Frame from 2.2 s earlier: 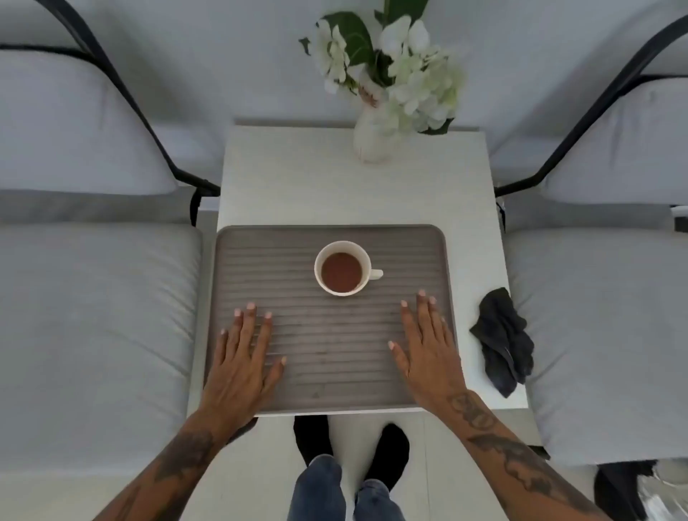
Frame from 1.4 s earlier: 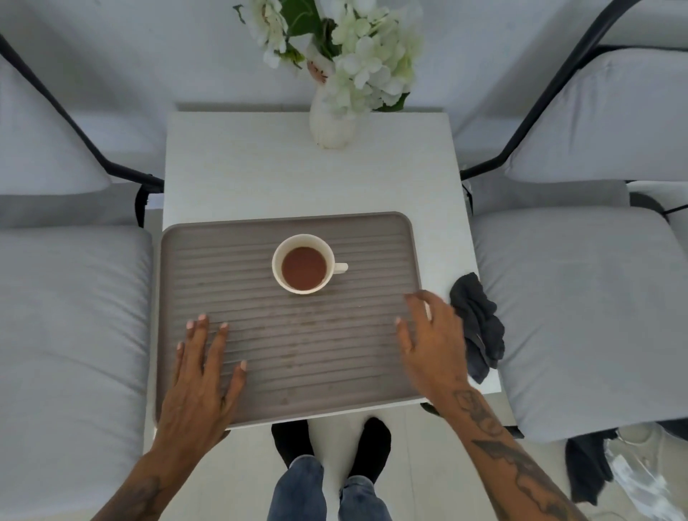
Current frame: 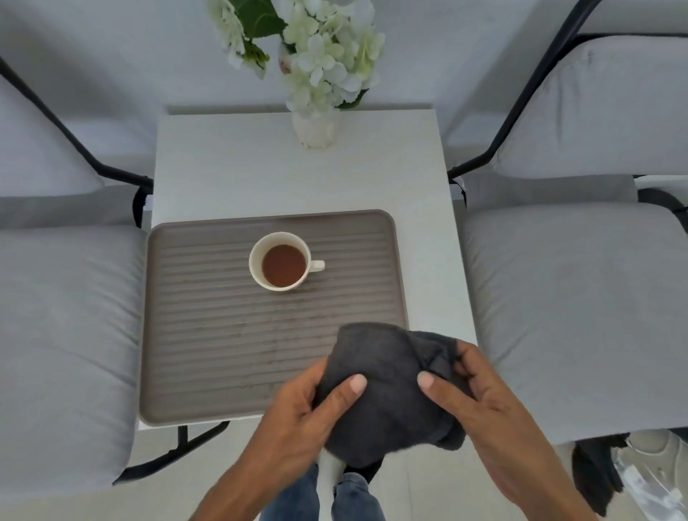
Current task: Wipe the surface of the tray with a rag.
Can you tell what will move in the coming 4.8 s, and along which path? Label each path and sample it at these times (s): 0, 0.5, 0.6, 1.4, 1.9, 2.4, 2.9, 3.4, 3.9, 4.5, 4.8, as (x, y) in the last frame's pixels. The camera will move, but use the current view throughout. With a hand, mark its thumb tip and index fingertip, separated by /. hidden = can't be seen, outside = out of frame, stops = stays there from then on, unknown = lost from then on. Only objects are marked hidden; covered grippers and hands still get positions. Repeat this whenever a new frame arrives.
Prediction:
dark gray rag: (391, 389) (331, 329) (331, 325) (243, 335) (309, 337) (337, 344) (337, 344) (337, 344) (337, 344) (347, 342) (274, 335)
white cup of tea: (281, 262) (281, 262) (281, 262) (281, 262) (281, 262) (281, 262) (280, 260) (233, 253) (170, 239) stops
left hand: (360, 381)/(369, 364) (258, 363)/(240, 336) (234, 377)/(199, 346) (242, 402)/(181, 353) (247, 408)/(179, 348) (238, 313)/(200, 271) (275, 282)/(265, 231) (230, 282)/(220, 231) (169, 265)/(154, 218) (254, 399)/(251, 370) (253, 400)/(247, 377)
right hand: (425, 381)/(421, 347) (354, 325)/(364, 294) (332, 338)/(342, 303) (215, 359)/(211, 322) (302, 363)/(291, 334) (304, 296)/(323, 250) (292, 275)/(293, 243) (246, 265)/(248, 228) (176, 247)/(180, 212) (346, 357)/(342, 323) (263, 356)/(250, 327)

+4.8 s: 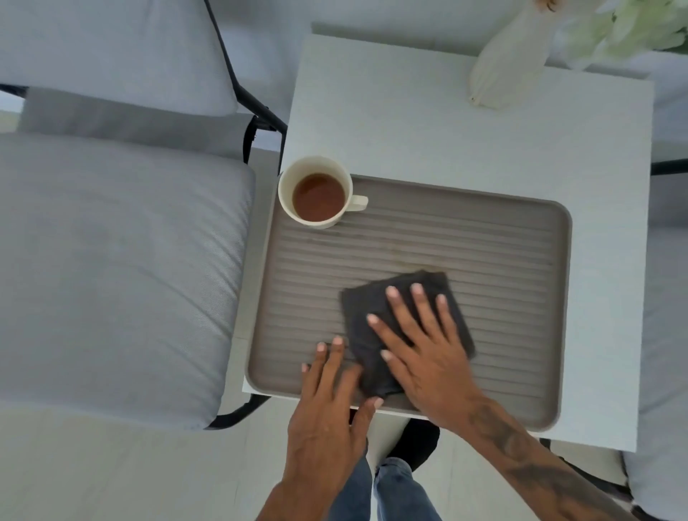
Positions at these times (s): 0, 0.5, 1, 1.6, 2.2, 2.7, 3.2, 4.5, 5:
dark gray rag: (406, 329) (376, 314) (432, 305) (501, 314) (384, 285) (401, 278) (467, 286) (438, 250) (450, 253)
left hand: (377, 398)/(365, 367) (356, 383)/(296, 302) (356, 381)/(301, 302) (356, 379)/(301, 304) (358, 377)/(301, 307) (358, 375)/(301, 308) (357, 374)/(301, 305) stops
right hand: (386, 348)/(375, 312) (371, 333)/(368, 292) (405, 311)/(408, 274) (486, 323)/(499, 288) (376, 296)/(380, 261) (365, 279)/(379, 247) (456, 291)/(475, 262) (426, 250)/(435, 224) (420, 263)/(432, 230)

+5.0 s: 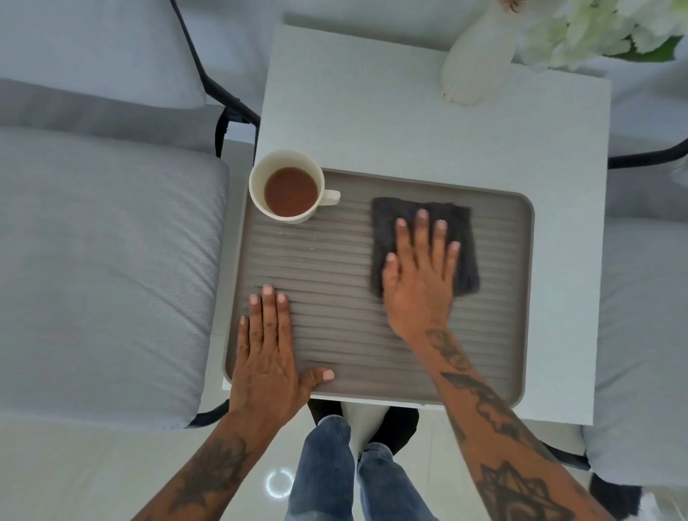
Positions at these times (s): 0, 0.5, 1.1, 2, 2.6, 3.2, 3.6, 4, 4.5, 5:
dark gray rag: (424, 247) (326, 267) (401, 284) (445, 353) (350, 336) (327, 330) (370, 335) (476, 344) (291, 322) (461, 329)
left hand: (336, 367)/(277, 298) (331, 365)/(280, 304) (337, 370)/(274, 296) (339, 375)/(274, 295) (311, 358)/(280, 290) (248, 334)/(244, 314) (246, 337)/(246, 315) (248, 337)/(248, 315) (250, 336)/(234, 305) (249, 335)/(237, 304)
right hand: (395, 257)/(407, 224) (286, 295)/(282, 263) (396, 314)/(382, 281) (445, 392)/(418, 358) (338, 385)/(305, 349) (313, 367)/(297, 338) (370, 369)/(351, 351) (470, 371)/(457, 355) (279, 346)/(270, 319) (444, 329)/(450, 319)

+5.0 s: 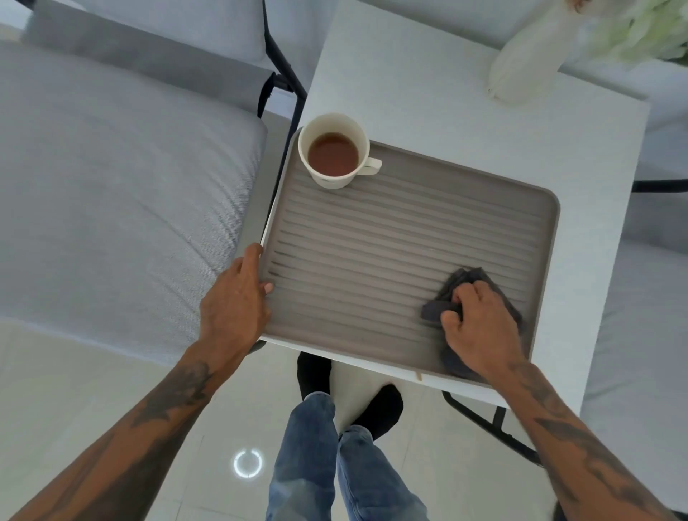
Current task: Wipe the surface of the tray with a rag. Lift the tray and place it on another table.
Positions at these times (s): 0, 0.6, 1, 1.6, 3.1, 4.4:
dark gray rag: (469, 314) (341, 261) (448, 283) (426, 268) (431, 248) (596, 399)
left hand: (267, 283)/(262, 252) (268, 282)/(304, 236) (281, 273)/(301, 232) (320, 290)/(301, 230) (316, 292)/(300, 234) (611, 402)/(618, 389)
right hand: (453, 310)/(459, 303) (335, 289)/(329, 266) (444, 309)/(441, 293) (414, 278)/(411, 266) (429, 280)/(425, 259) (676, 414)/(685, 393)

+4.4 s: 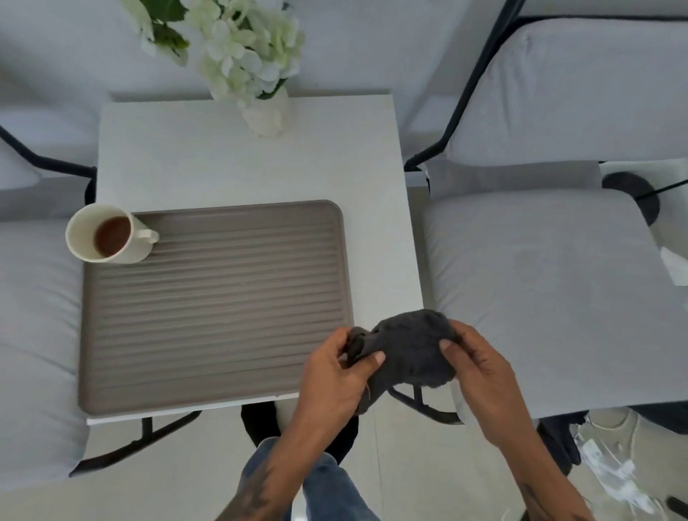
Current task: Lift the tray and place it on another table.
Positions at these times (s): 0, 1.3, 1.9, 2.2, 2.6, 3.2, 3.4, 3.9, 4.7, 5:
dark gray rag: (403, 352) (400, 321) stops
white cup of tea: (107, 234) (107, 234) (105, 233) (125, 241) (208, 298) (231, 307) (231, 307) (233, 309) (233, 309) (226, 314)
left hand: (381, 355)/(377, 343) (52, 260)/(29, 208) (83, 249)/(81, 210) (105, 259)/(102, 221) (189, 316)/(183, 274) (215, 330)/(207, 286) (213, 330)/(207, 286) (121, 317)/(119, 299) (104, 316)/(105, 299) (71, 333)/(79, 309)
right hand: (443, 342)/(430, 324) (92, 238)/(97, 203) (103, 247)/(104, 217) (122, 257)/(126, 226) (207, 317)/(213, 281) (235, 323)/(239, 286) (233, 322)/(238, 286) (348, 285)/(345, 284) (342, 293)/(332, 275) (339, 292)/(326, 275)

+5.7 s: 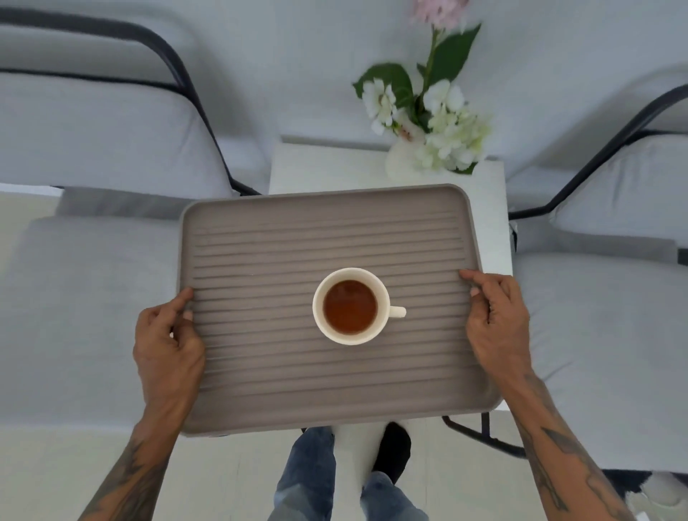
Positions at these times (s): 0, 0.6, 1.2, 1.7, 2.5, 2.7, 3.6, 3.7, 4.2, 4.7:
white cup of tea: (351, 306) outside hidden hidden hidden hidden hidden hidden hidden hidden
gray-brown ribbed tray: (333, 308) outside hidden hidden hidden hidden hidden hidden hidden hidden
left hand: (179, 320)/(185, 291) outside unknown
right hand: (484, 291)/(467, 270) (562, 270)/(494, 237) unknown

